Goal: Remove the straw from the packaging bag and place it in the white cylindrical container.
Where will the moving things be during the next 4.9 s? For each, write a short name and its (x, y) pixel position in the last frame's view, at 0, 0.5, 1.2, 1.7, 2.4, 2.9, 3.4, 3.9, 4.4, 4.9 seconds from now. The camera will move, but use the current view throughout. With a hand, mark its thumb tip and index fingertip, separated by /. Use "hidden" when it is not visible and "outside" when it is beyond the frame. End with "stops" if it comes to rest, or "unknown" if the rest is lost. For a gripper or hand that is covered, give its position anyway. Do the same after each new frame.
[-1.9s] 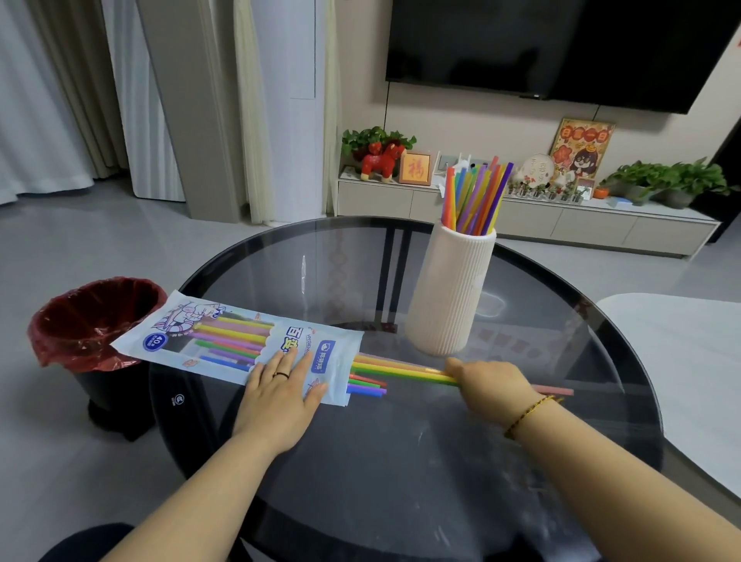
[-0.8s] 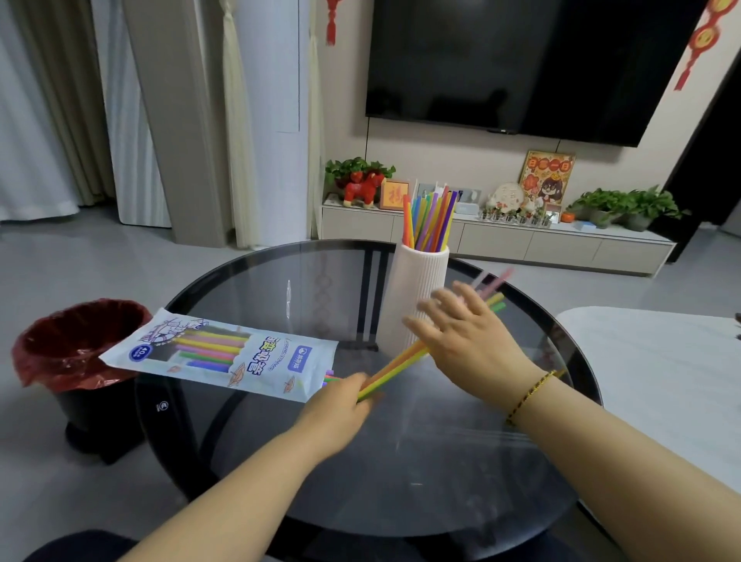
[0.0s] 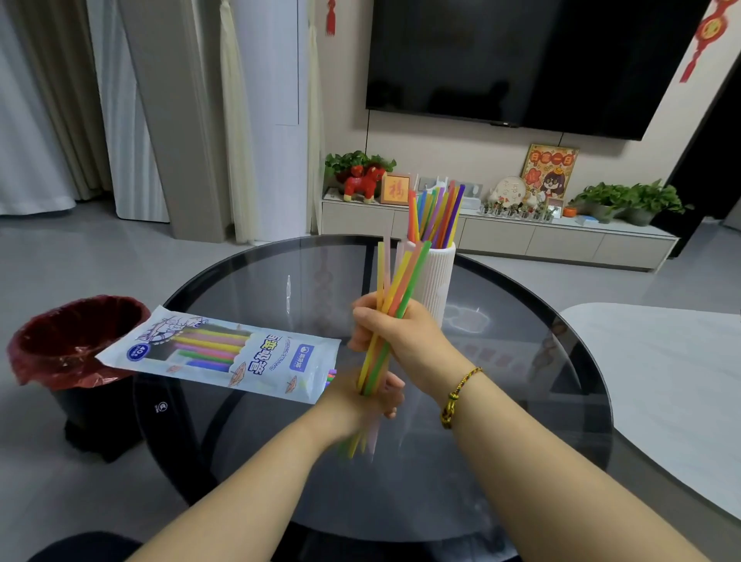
bunch of yellow, green and orange straws: (382, 338) (406, 292) (530, 178) (519, 157) (439, 227) hidden hidden hidden hidden hidden
bunch of blue, purple, green and red straws: hidden hidden hidden hidden hidden hidden (260, 367) (259, 363) (341, 380) (344, 377)
left hand: (396, 390)/(402, 390) (392, 377)/(396, 396) (406, 284)/(397, 247) (451, 269)/(396, 212) (454, 265)/(422, 220) (404, 282)/(381, 248) (279, 377)/(255, 340) (278, 378)/(262, 345) stops
right hand: (349, 309)/(351, 312) (363, 299)/(367, 300) (495, 159)/(495, 161) (485, 147)/(476, 155) (447, 175)/(476, 142) (441, 193)/(445, 165) (335, 382)/(341, 343) (333, 375)/(335, 365) (386, 379)/(387, 376) (376, 390)/(366, 360)

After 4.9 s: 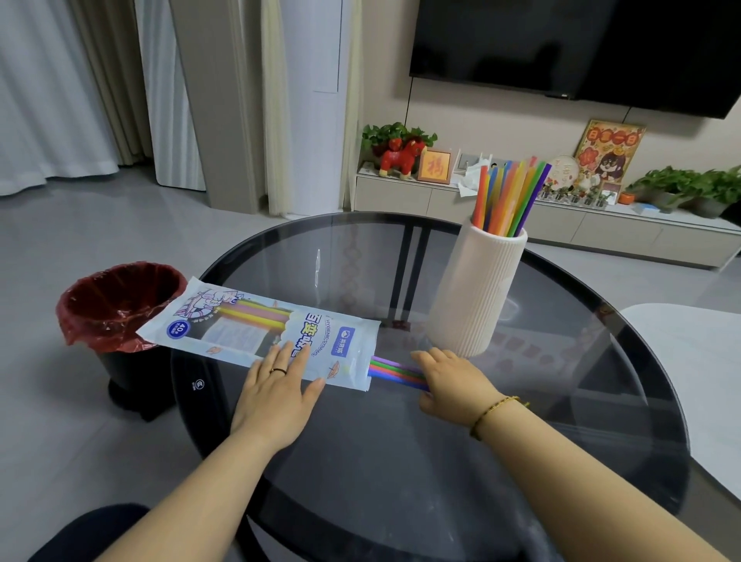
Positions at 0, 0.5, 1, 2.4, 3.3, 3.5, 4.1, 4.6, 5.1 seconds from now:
bunch of blue, purple, green and red straws: (388, 371) (435, 378) (542, 368) (436, 331) (589, 175) (722, 109) (542, 160) (499, 204) hidden
left hand: (318, 368)/(303, 332) (319, 369)/(303, 333) (353, 352)/(338, 310) (447, 386)/(451, 395) (457, 256)/(491, 287) (474, 265)/(452, 234) (532, 248)/(489, 202) (517, 255)/(493, 212) (515, 263)/(495, 218)
right hand: (419, 386)/(409, 352) (446, 375)/(434, 370) (538, 356)/(520, 351) (400, 278)/(417, 305) (541, 165)/(544, 199) (637, 110)/(627, 138) (502, 187)/(513, 212) (557, 122)/(600, 64) (506, 116)/(505, 83)

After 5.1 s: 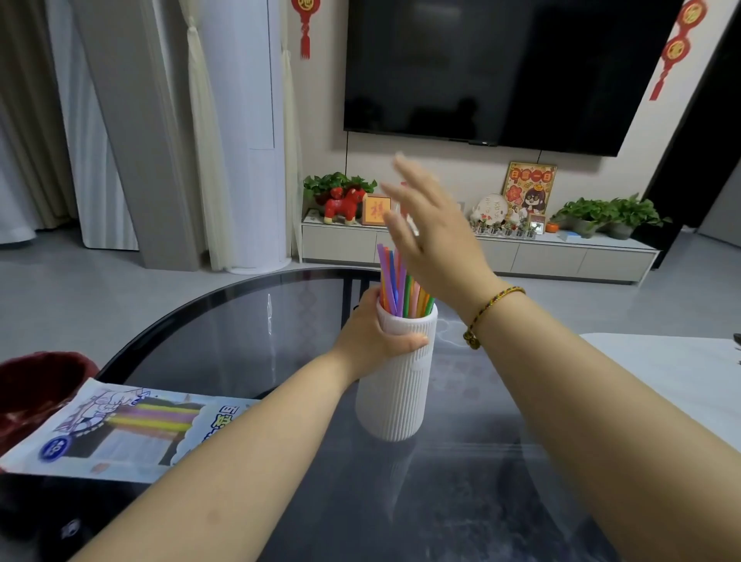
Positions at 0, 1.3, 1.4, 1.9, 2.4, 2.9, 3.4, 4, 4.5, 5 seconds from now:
light blue straw packaging bag: (141, 432) (157, 439) (158, 434) (159, 410) (153, 345) (119, 352) (158, 395) (176, 462) (163, 475) (166, 471)
bunch of yellow, pink and purple straws: hidden (139, 421) (138, 420) (113, 425) (135, 352) (181, 423) (211, 439) (269, 466) (342, 489) (463, 469)
left hand: (424, 337)/(401, 292) (179, 460)/(167, 434) (162, 459)/(158, 449) (154, 398)/(182, 393) (178, 355)/(169, 355) (137, 354)/(128, 363) (163, 380)/(170, 390) (188, 477)/(96, 462) (255, 482)/(243, 433) (259, 472)/(248, 428)
right hand: (384, 205)/(382, 172) (277, 437)/(275, 451) (281, 426)/(282, 442) (284, 406)/(281, 418) (282, 431)/(263, 438) (271, 432)/(246, 468) (261, 491)/(280, 511) (323, 483)/(337, 483) (376, 490)/(385, 474) (521, 456)/(528, 450)

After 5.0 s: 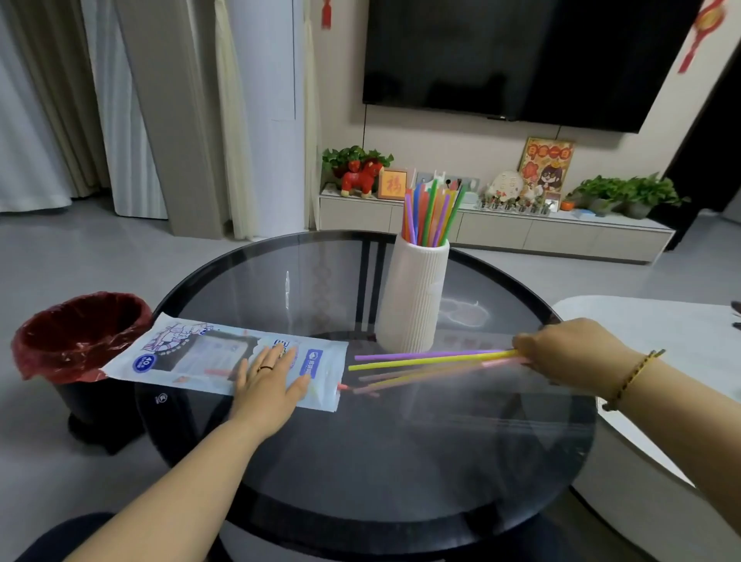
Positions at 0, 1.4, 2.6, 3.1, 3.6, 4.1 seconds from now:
bunch of yellow, pink and purple straws: (463, 363) (402, 341) (500, 149) (433, 197) (422, 225) hidden
left hand: (301, 368)/(290, 338) (419, 381)/(410, 395) (442, 272)/(387, 209) (434, 264)/(417, 222) stops
right hand: (509, 349)/(516, 349) (373, 309)/(375, 317) (462, 135)/(460, 143) (443, 140)/(499, 93) (419, 185)/(412, 191) (411, 194)/(403, 180)

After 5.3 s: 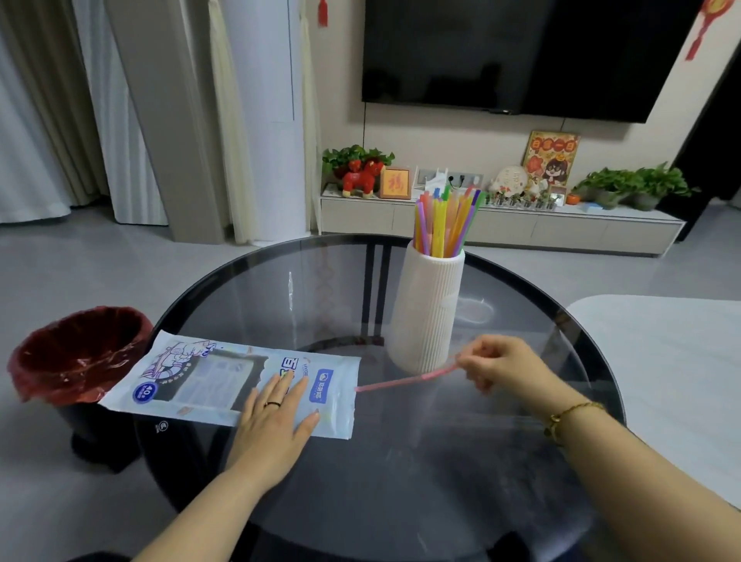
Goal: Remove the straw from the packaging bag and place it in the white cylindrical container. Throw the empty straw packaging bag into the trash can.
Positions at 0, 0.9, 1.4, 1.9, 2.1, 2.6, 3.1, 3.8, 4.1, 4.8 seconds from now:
light blue straw packaging bag: (237, 384) (237, 375) (237, 375) (237, 375) (237, 375) (237, 375) (239, 381) (249, 374) (210, 351) (22, 345)
single pink straw: (399, 381) (471, 251) (548, 131) (478, 177) (458, 207) hidden hidden hidden hidden hidden
left hand: (313, 401)/(299, 363) (424, 314)/(441, 339) (435, 280)/(393, 238) (457, 273)/(434, 236) (455, 275)/(436, 237) (447, 279)/(418, 235) (314, 369)/(309, 340) (244, 400)/(225, 350) (185, 382)/(141, 361) outside
right hand: (455, 360)/(456, 366) (456, 239)/(450, 261) (508, 149)/(500, 167) (483, 132)/(519, 70) (470, 129)/(456, 107) (430, 218)/(438, 172) (369, 353)/(365, 333) (307, 388)/(326, 373) (270, 358)/(266, 363) (156, 355)/(176, 331)

